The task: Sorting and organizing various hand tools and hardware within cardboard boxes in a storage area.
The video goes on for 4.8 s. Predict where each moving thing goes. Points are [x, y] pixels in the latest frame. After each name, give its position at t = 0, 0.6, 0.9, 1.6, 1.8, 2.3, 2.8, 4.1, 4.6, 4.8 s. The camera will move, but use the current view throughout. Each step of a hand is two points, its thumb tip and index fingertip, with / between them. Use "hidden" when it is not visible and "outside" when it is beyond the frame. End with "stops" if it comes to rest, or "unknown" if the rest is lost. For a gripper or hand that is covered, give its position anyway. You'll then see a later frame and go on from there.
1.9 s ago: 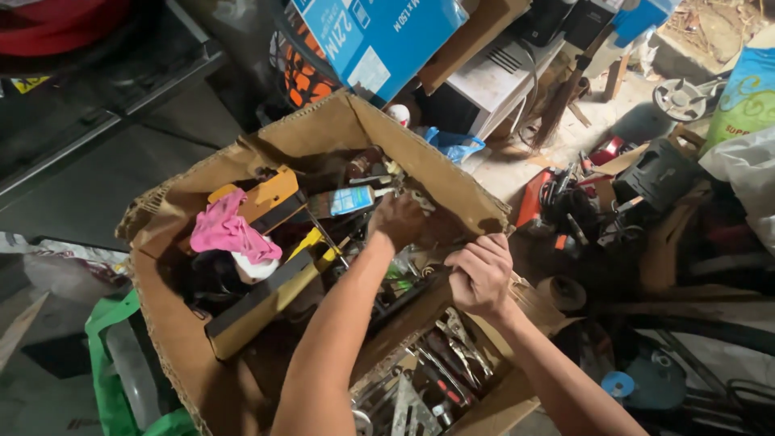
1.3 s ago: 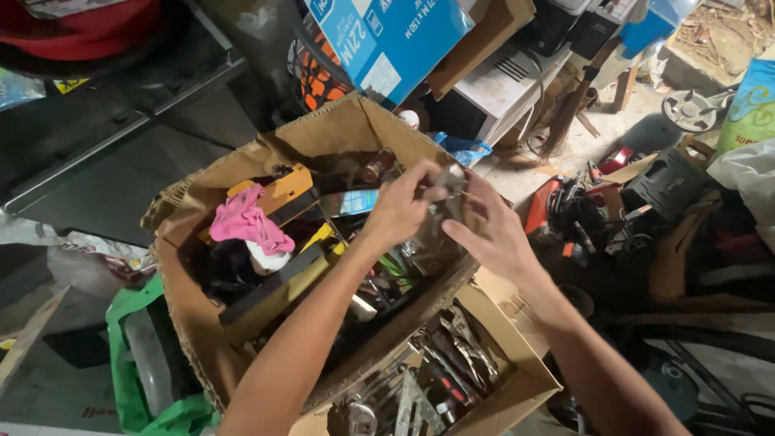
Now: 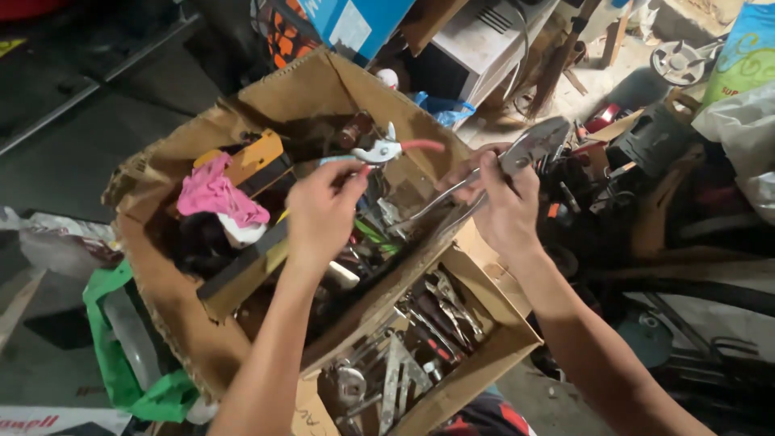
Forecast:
red-handled pliers: [383, 153] [388, 326] [391, 342] [387, 362] [385, 351] [374, 347] [410, 355] [454, 333] [453, 338] [453, 340]
grey slip-joint pliers: [503, 167] [441, 349] [417, 365] [424, 371] [429, 367] [440, 327] [475, 305] [447, 316] [426, 335] [426, 335]
left hand: [364, 181]/[362, 173] [361, 366]/[362, 341] [381, 370]/[378, 349] [371, 383]/[378, 364] [369, 367]/[377, 364] [395, 359]/[379, 349] [411, 371]/[402, 357] [461, 368]/[449, 320] [441, 394]/[445, 358] [349, 348]/[351, 319]
right hand: [489, 160]/[480, 162] [434, 345]/[424, 346] [408, 352]/[397, 353] [422, 378]/[422, 376] [437, 369]/[429, 373] [424, 319]/[421, 320] [468, 313]/[470, 308] [453, 323]/[464, 306] [442, 328]/[434, 309] [393, 267]/[390, 256]

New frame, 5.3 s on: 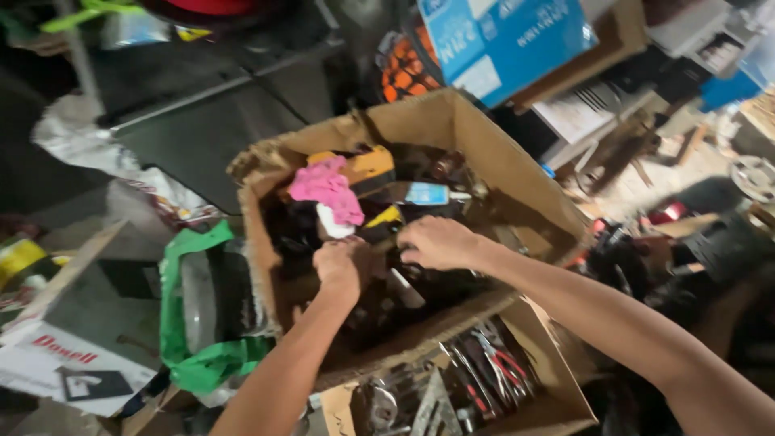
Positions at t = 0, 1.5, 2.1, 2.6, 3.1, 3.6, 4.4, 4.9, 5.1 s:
flat black and yellow strip: [351, 252] [306, 183] stops
long metal file: hidden hidden [395, 243] [455, 349] [416, 370] hidden hidden hidden hidden
rusty adjustable wrench: hidden hidden hidden hidden hidden hidden [356, 288] [358, 257] [426, 272]
yellow-handled hand riveter: [381, 220] [361, 246] stops
left hand: [355, 259]/[352, 251] [374, 299]/[367, 291] [332, 169]/[347, 190] [377, 291]/[375, 283] [369, 293]/[361, 286] [368, 291]/[368, 285] [337, 290]/[342, 278] [367, 228]/[343, 213] [439, 252]/[416, 231]
right hand: [404, 258]/[403, 246] [387, 260]/[372, 247] [406, 236]/[390, 267] [441, 373]/[436, 369] [420, 371]/[406, 364] [395, 353]/[388, 348] [408, 295]/[410, 297] [427, 289]/[410, 259] [457, 301]/[435, 265]

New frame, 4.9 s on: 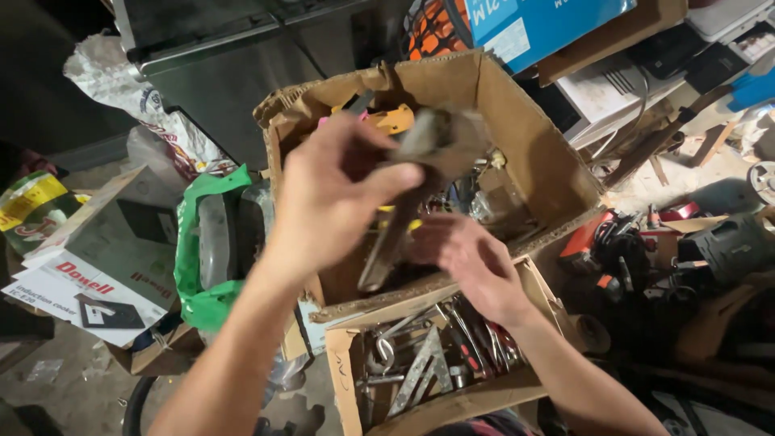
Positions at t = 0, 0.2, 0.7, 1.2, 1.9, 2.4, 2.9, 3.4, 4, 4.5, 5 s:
rusty adjustable wrench: [412, 188] [504, 188] [498, 276] [430, 334] [420, 326] [418, 297] stops
T-handle socket wrench: hidden hidden [424, 199] [424, 199] [424, 199] [422, 201] [468, 146] [427, 82] [442, 325] [405, 355] [405, 351]
left hand: [410, 173]/[385, 157] [488, 195]/[464, 175] [463, 257]/[460, 252] [417, 271]/[407, 273] [392, 239]/[385, 242] [428, 244]/[425, 245] [451, 155]/[457, 148] [436, 83]/[432, 88] [388, 366]/[374, 360] [374, 377]/[362, 377] [427, 308]/[427, 288]
right hand: [457, 247]/[440, 217] [485, 262]/[464, 226] [505, 310]/[483, 302] [429, 334]/[428, 328] [418, 333]/[415, 316] [438, 286]/[449, 257] [433, 292]/[440, 265] [469, 214]/[501, 178] [479, 326]/[482, 318] [434, 348]/[433, 342] [443, 299]/[452, 285]

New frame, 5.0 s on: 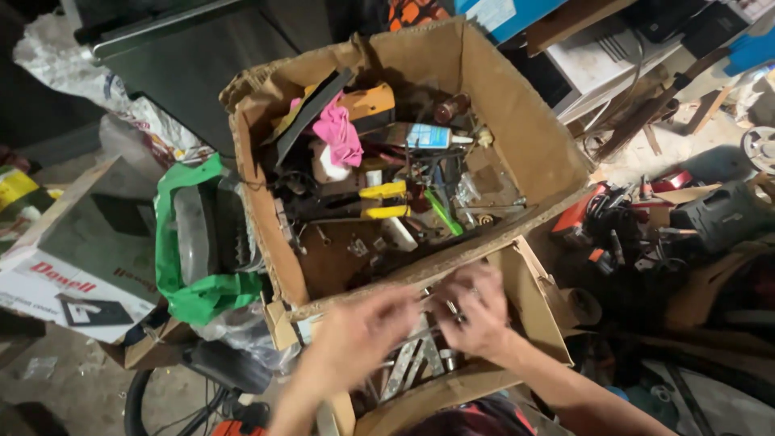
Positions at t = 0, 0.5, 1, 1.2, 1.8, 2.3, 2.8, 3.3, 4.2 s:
large worn cardboard box: [402, 163] [400, 165] [399, 168] [400, 172] [397, 172] [395, 177] [399, 180] [397, 167] [389, 169]
green-handled tool: [442, 212] [450, 196] [457, 182] [451, 167] [429, 170] stops
small metal tool: hidden hidden hidden hidden hidden hidden [450, 209] [464, 187] [406, 301]
left hand: [411, 315]/[412, 290] [417, 211]/[415, 213] [422, 181]/[427, 180] [415, 184]/[420, 175] [447, 206]/[444, 210] [437, 189]/[440, 186] [452, 216]/[465, 206] [454, 195]/[453, 180] [416, 314]/[417, 305]
right hand: [431, 300]/[439, 286] [428, 282]/[442, 259] [435, 286]/[438, 265] [433, 289]/[438, 269] [439, 288]/[441, 271] [443, 289]/[444, 274] [444, 290]/[444, 274] [445, 277]/[441, 262] [435, 267]/[438, 244]

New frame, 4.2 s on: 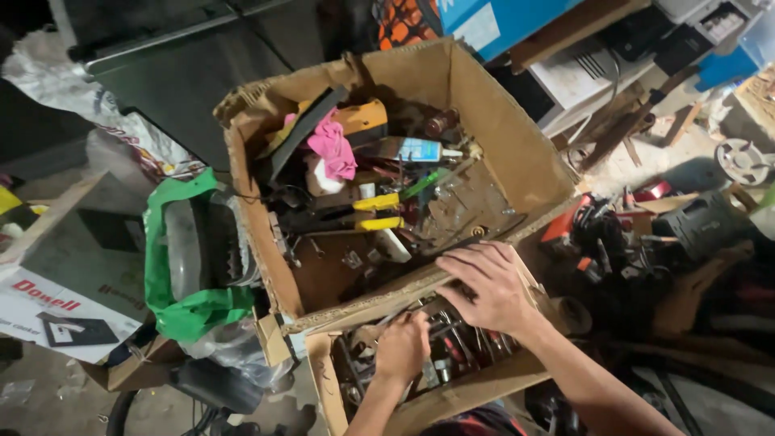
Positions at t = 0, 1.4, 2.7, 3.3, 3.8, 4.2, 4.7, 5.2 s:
large worn cardboard box: [394, 184] [403, 187] [389, 173] [389, 179] [419, 209] [415, 209] [447, 196] [420, 195]
left hand: [420, 328]/[420, 318] [269, 214]/[247, 225] [238, 203]/[223, 196] [232, 175]/[227, 180] [354, 282]/[334, 303] [283, 171]/[253, 158] [308, 217]/[295, 227] [269, 252]/[250, 258]
right hand: [442, 282]/[446, 260] [499, 131]/[534, 130] [483, 110]/[510, 114] [509, 178]/[577, 145] [543, 236]/[549, 202] [542, 222]/[544, 198] [546, 219]/[547, 181] [523, 184]/[514, 136]

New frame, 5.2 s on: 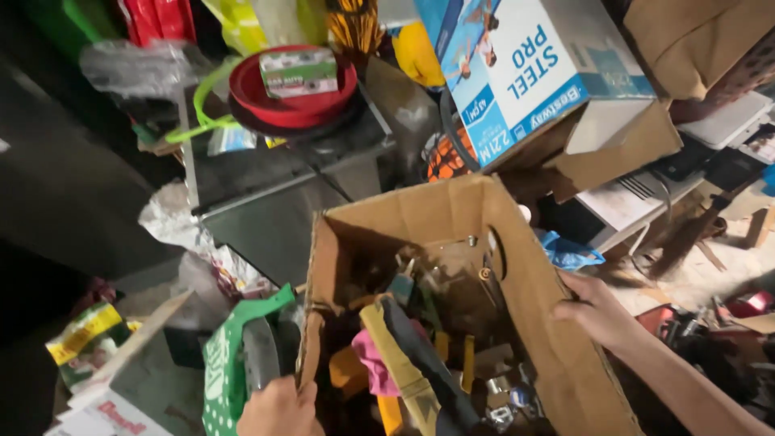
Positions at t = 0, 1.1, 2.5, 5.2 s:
large worn cardboard box: [454, 321] [406, 265] [391, 242] [392, 238]
small cardboard box of tools: outside outside outside [465, 398]
left hand: [310, 382]/[291, 388] [303, 307]/[297, 313] [296, 306]/[286, 306] outside
right hand: [555, 308]/[538, 262] [464, 205]/[464, 189] [497, 233]/[503, 202] [545, 292]/[536, 293]

